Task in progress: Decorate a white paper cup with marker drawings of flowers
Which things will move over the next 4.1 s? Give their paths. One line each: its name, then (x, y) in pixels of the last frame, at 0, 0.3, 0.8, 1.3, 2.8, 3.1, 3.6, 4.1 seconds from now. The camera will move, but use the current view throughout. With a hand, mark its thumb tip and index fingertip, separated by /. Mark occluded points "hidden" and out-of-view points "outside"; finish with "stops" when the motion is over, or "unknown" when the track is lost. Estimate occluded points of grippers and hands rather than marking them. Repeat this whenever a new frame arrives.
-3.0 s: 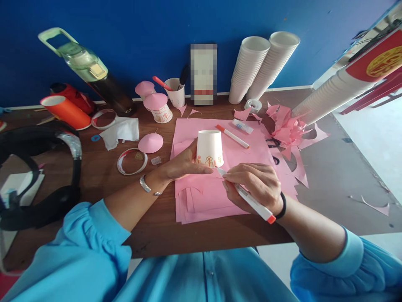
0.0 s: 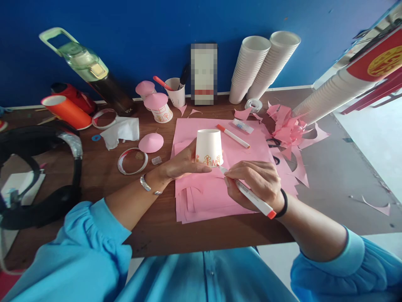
white marker with orange end: (247, 192) (251, 196) (250, 196) (247, 196) (240, 168) (239, 169) (239, 173) (245, 194)
right hand: (230, 173)/(226, 182) (230, 174)/(228, 184) (229, 175)/(228, 184) (227, 177)/(226, 183) (223, 164)/(223, 162) (223, 166)/(221, 164) (223, 168)/(219, 164) (225, 179)/(224, 180)

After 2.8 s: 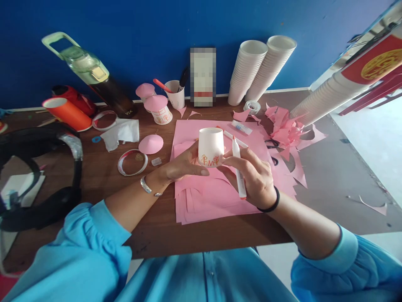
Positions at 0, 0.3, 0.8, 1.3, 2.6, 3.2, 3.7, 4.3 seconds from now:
white marker with orange end: (239, 169) (238, 170) (238, 173) (243, 195) (244, 194) (242, 192) (246, 194) (244, 195)
right hand: (222, 165)/(222, 162) (222, 167)/(220, 165) (222, 169)/(218, 165) (224, 179)/(222, 181) (225, 174)/(225, 181) (225, 173)/(224, 179) (228, 175)/(226, 183) (226, 175)/(224, 183)

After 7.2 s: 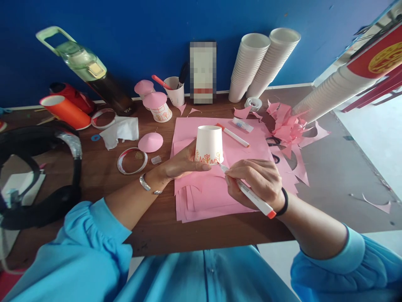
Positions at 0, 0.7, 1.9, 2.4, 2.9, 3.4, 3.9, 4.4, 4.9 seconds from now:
left hand: (215, 169)/(223, 139) (213, 169)/(222, 138) (211, 168)/(224, 142) (212, 172)/(223, 153) (214, 172)/(224, 153) (214, 173)/(222, 153) (216, 172)/(224, 155) (214, 172)/(222, 157) (215, 173)/(222, 160)
right hand: (231, 170)/(228, 181) (232, 172)/(230, 182) (226, 177)/(223, 178) (227, 181)/(224, 181) (224, 178)/(222, 182) (222, 178)/(223, 182) (225, 175)/(223, 181) stops

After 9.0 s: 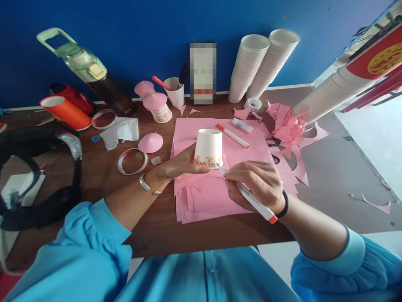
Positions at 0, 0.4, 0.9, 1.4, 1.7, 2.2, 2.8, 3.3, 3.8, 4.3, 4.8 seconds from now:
white marker with orange end: (248, 195) (247, 194) (249, 197) (248, 194) (249, 196) (251, 181) (241, 179) (250, 195) stops
left hand: (212, 173)/(219, 155) (213, 173)/(222, 156) (212, 174)/(222, 158) (212, 174)/(222, 159) (208, 177)/(221, 161) (208, 172)/(218, 155) (203, 179)/(223, 153) (211, 174)/(223, 145) (213, 174)/(224, 148) stops
right hand: (229, 175)/(227, 181) (229, 173)/(225, 181) (229, 175)/(225, 183) (229, 173)/(227, 182) (231, 175)/(227, 184) (233, 173)/(231, 165) (225, 170)/(225, 164) (228, 178)/(228, 182) (225, 177)/(224, 182) stops

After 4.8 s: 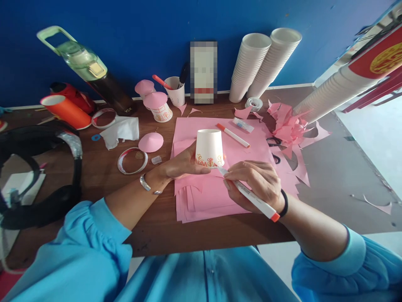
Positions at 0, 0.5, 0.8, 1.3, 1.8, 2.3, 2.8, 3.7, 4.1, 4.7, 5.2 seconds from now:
white marker with orange end: (249, 195) (252, 197) (250, 196) (250, 194) (252, 196) (254, 197) (253, 195) (256, 196) (250, 158) (237, 154) (265, 195)
left hand: (213, 174)/(223, 150) (214, 175)/(224, 154) (214, 174)/(225, 154) (212, 175)/(222, 149) (212, 176)/(224, 152) (213, 175)/(225, 155) (213, 176)/(223, 154) (212, 177)/(222, 153) (203, 176)/(222, 146) (214, 178)/(227, 142) (211, 172)/(220, 142)
right hand: (227, 175)/(226, 182) (229, 177)/(228, 184) (229, 175)/(227, 184) (229, 174)/(229, 182) (231, 176)/(229, 186) (231, 176)/(229, 185) (231, 174)/(229, 183) (234, 176)/(229, 183) (217, 175)/(229, 147) (222, 164)/(219, 142) (239, 178)/(231, 174)

